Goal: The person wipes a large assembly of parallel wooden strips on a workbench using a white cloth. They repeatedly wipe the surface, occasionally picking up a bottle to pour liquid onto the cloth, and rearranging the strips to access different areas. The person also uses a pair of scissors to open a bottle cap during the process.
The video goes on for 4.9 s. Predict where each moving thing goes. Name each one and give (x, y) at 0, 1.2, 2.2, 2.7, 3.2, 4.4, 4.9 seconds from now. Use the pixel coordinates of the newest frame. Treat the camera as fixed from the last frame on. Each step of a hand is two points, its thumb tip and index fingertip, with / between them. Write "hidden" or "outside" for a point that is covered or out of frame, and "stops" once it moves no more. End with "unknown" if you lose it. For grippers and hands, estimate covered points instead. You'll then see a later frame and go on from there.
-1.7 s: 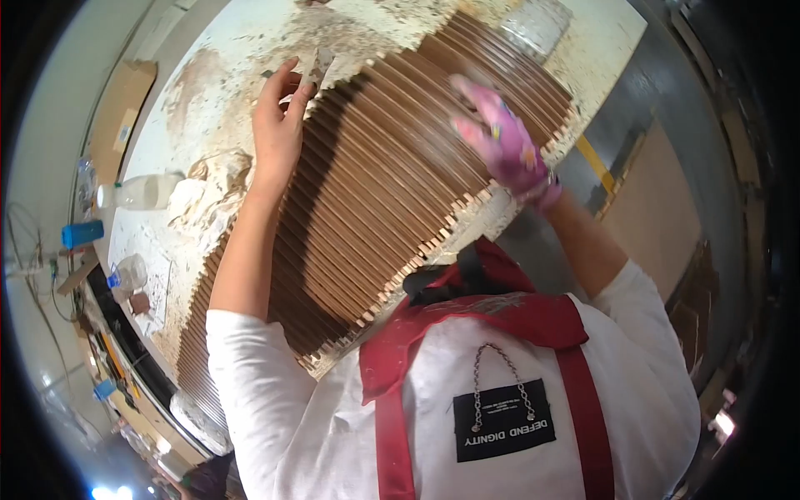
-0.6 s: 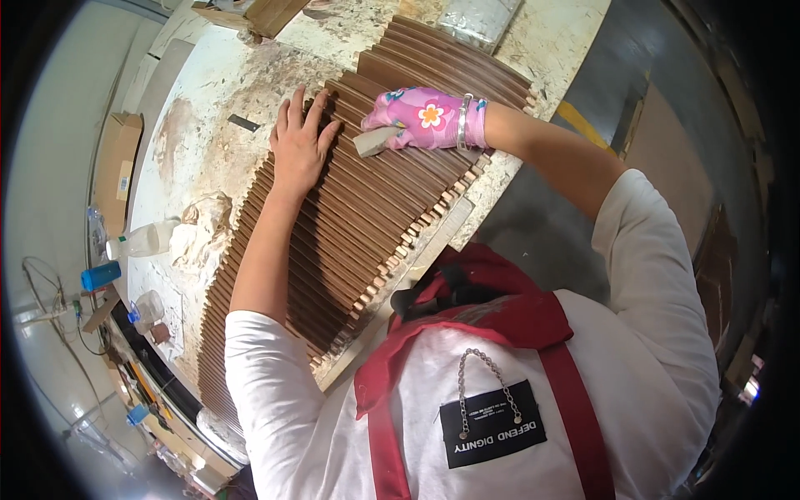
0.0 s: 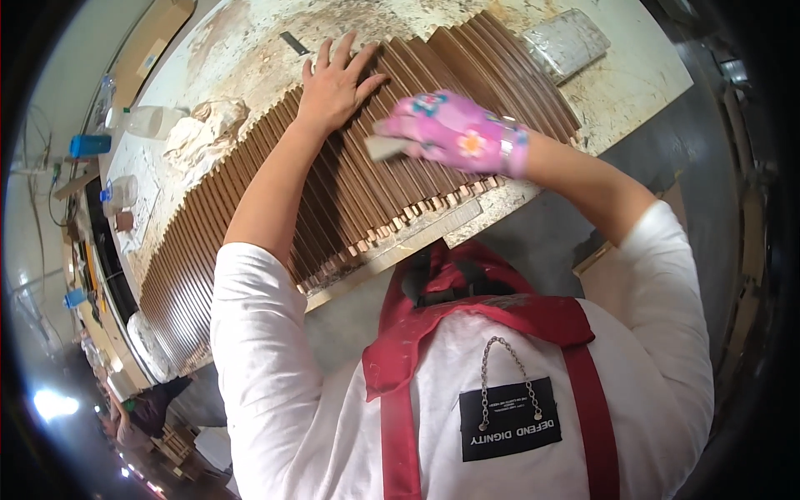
small grey sanding sponge: (386, 146) hidden (294, 186) (276, 164) (258, 153) (252, 188) (212, 156)
left hand: (378, 77)/(372, 42) (324, 106)/(301, 75) (383, 250)/(375, 208) (386, 246)/(376, 204) (356, 258)/(331, 224) (321, 284)/(294, 253) (312, 296)/(293, 261)
right hand: (406, 148)/(383, 129) (420, 230)/(396, 221) (299, 174)/(291, 160) (276, 150)/(276, 141) (275, 159)/(264, 152) (269, 188)/(256, 187) (226, 158)/(206, 151)

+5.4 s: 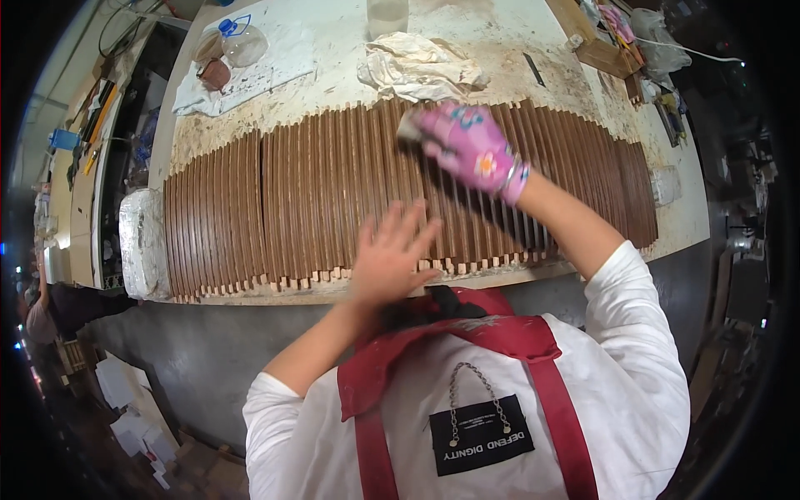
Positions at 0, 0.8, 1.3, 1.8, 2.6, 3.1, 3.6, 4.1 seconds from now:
small grey sanding sponge: (410, 127) (335, 143) (317, 138) (311, 100) (271, 128) (238, 133) (232, 157) (185, 211)
left hand: (435, 275)/(436, 224) (380, 275)/(370, 228) (374, 274)/(363, 229) (329, 274)/(298, 236) (293, 282)/(273, 240) unknown
right hand: (429, 147)/(414, 118) (353, 152)/(337, 133) (325, 141)/(324, 141) (316, 118)/(311, 108) (280, 140)/(263, 126) (245, 152)/(235, 142) (239, 162)/(224, 151) (183, 205)/(182, 201)

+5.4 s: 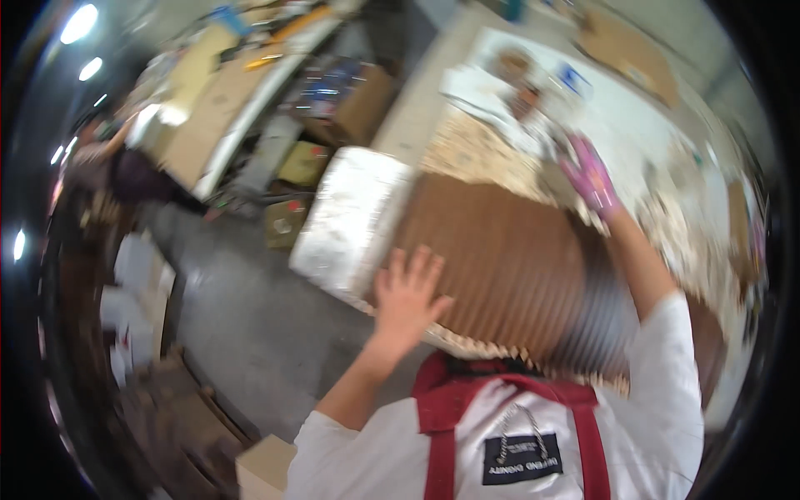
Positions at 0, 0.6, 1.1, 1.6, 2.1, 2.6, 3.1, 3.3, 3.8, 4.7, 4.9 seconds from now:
left hand: (446, 299)/(438, 258) (354, 222)/(329, 195) (353, 219)/(330, 193) (364, 231)/(350, 187) (368, 232)/(356, 191) (366, 233)/(357, 192) (365, 234)/(357, 194) (365, 234)/(357, 194) (364, 236)/(355, 195) (354, 238)/(350, 200) (331, 233)/(330, 195)
right hand: (562, 163)/(570, 134) (490, 290)/(483, 251) (486, 289)/(482, 250) (504, 251)/(512, 218) (513, 254)/(517, 219) (506, 258)/(515, 221) unknown

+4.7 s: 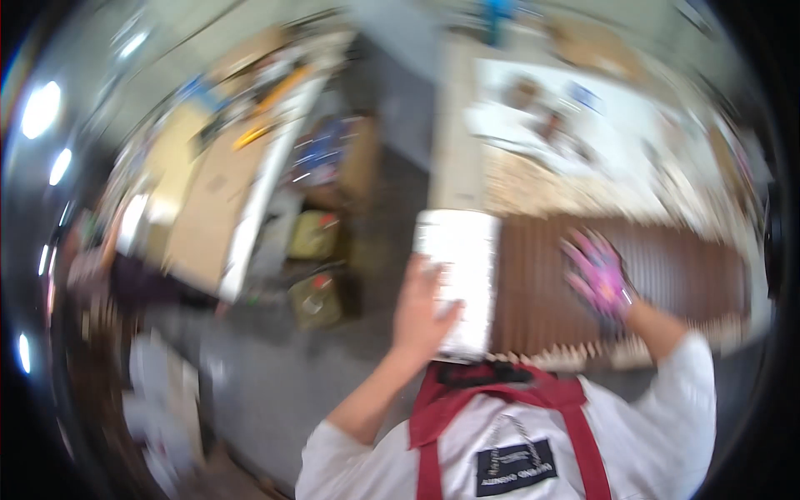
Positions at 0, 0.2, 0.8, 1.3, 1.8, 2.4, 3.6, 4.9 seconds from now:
crumpled white cloth: (675, 194) (675, 194) hidden hidden hidden hidden (656, 176) (579, 273)
left hand: (456, 303)/(442, 268) (435, 306)/(423, 268) (457, 298)/(442, 263) (459, 294)/(444, 260) (461, 294)/(445, 262) (461, 294)/(446, 260) (492, 329)/(492, 298) (534, 352)/(518, 318)
right hand: (571, 279)/(568, 245) (560, 277)/(559, 244) (571, 265)/(565, 235) (570, 266)/(570, 235) (572, 262)/(570, 231) (572, 265)/(570, 233) (656, 185)/(657, 171) (587, 295)/(579, 263)

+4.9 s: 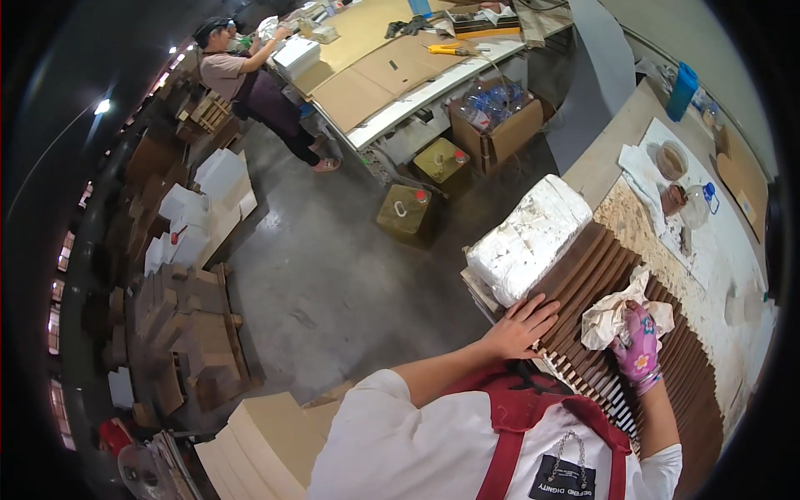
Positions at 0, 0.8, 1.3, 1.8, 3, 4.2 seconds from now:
crumpled white cloth: (621, 315) (628, 235) (596, 287) (641, 233) (625, 274) (615, 305)
left hand: (540, 356)/(553, 315) (534, 360)/(555, 328) (536, 359)/(551, 333) (531, 360)/(550, 334) (539, 355)/(536, 300) (544, 366)/(561, 336)
right hand: (613, 341)/(626, 310) (620, 251)/(621, 234) (580, 309)/(578, 291) (611, 232)/(613, 233) (594, 280)/(596, 271) (611, 316)/(614, 290)

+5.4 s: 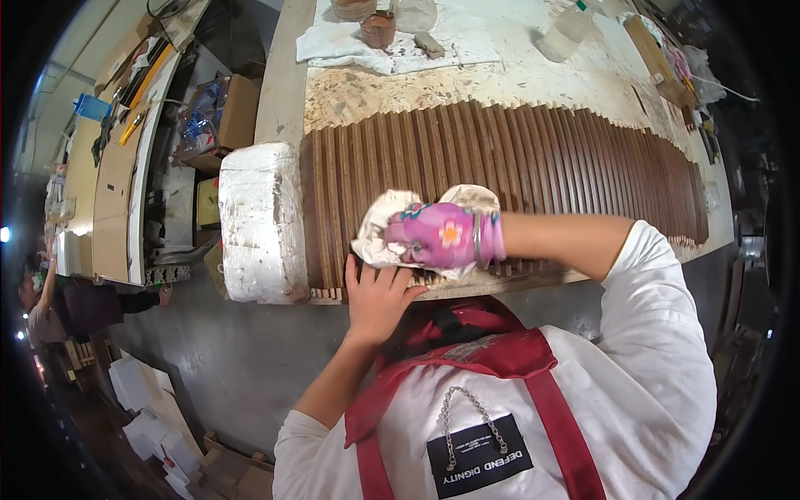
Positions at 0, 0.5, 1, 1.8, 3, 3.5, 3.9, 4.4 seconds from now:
crumpled white cloth: (419, 229) (484, 191) (477, 261) (497, 206) (443, 122) (441, 204) (496, 182) (476, 173)
left hand: (418, 291)/(409, 255) (370, 205)/(372, 180) (419, 110)/(412, 104) (453, 103)/(447, 106) (367, 116)/(375, 103) (422, 292)/(437, 261) (432, 282)/(453, 232) (405, 209)/(403, 171)
right hand: (405, 243)/(385, 228) (477, 181)/(458, 172) (464, 285)/(455, 277) (480, 228)/(474, 212) (577, 150)/(580, 107) (475, 207)/(468, 92) (553, 121)/(546, 89) (537, 127)/(519, 91)

